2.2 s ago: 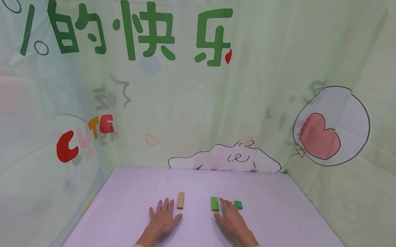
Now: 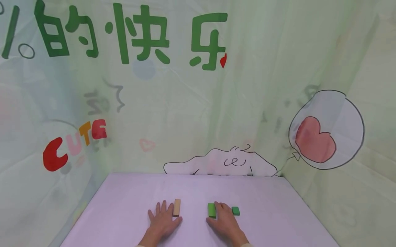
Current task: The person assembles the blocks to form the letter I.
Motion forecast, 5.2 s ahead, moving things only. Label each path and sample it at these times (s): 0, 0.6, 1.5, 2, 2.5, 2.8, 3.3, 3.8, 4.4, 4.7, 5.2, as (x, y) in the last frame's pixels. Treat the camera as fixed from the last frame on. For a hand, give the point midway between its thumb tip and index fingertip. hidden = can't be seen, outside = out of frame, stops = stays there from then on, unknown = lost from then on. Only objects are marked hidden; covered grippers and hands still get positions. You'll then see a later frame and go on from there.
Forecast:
light green rectangular block: (212, 210) (212, 210) (212, 210) (212, 210) (212, 210) (212, 210) (212, 210) (211, 210) (211, 213) (209, 217) (205, 223)
right hand: (220, 210) (219, 209) (220, 209) (219, 210) (219, 210) (219, 209) (220, 209) (219, 209) (219, 213) (217, 217) (212, 224)

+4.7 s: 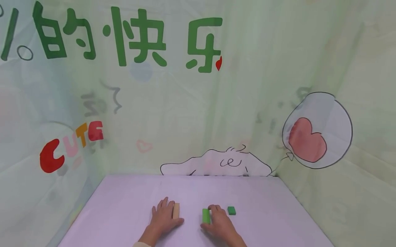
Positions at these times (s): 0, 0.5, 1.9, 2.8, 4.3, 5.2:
tan wooden rectangular block: (176, 210) (176, 210) (179, 208) (182, 209) (189, 212) (195, 216)
light green rectangular block: (206, 216) (202, 223) (200, 241) outside stops
right hand: (213, 217) (209, 223) (206, 243) outside outside unknown

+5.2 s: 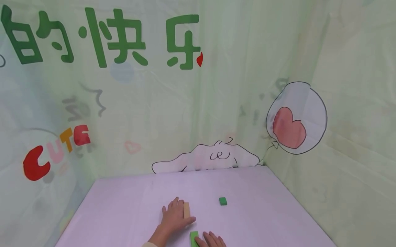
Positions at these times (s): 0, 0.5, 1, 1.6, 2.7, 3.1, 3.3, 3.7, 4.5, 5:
tan wooden rectangular block: (187, 210) (190, 214) (192, 217) (192, 218) stops
left hand: (198, 209) (201, 213) (202, 215) (203, 217) (202, 215) (202, 216) (201, 215) (201, 219) (203, 227) (201, 228)

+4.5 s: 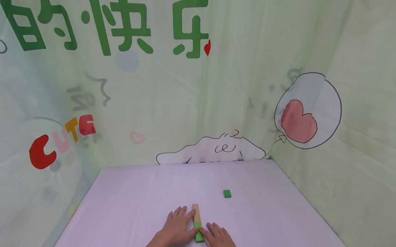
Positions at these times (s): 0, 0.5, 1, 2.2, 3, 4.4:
right hand: (206, 246) (214, 231) (230, 205) (239, 195) (238, 193) (235, 194)

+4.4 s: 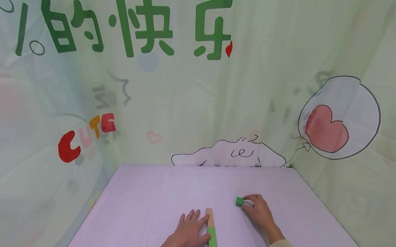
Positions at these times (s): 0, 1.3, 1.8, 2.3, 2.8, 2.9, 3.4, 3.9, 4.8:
small dark green cube: (239, 202) (229, 202) (223, 201) (215, 201) (211, 201) stops
right hand: (252, 202) (240, 202) (235, 201) (227, 201) (223, 200) (222, 200) (221, 200) (220, 200) (225, 201)

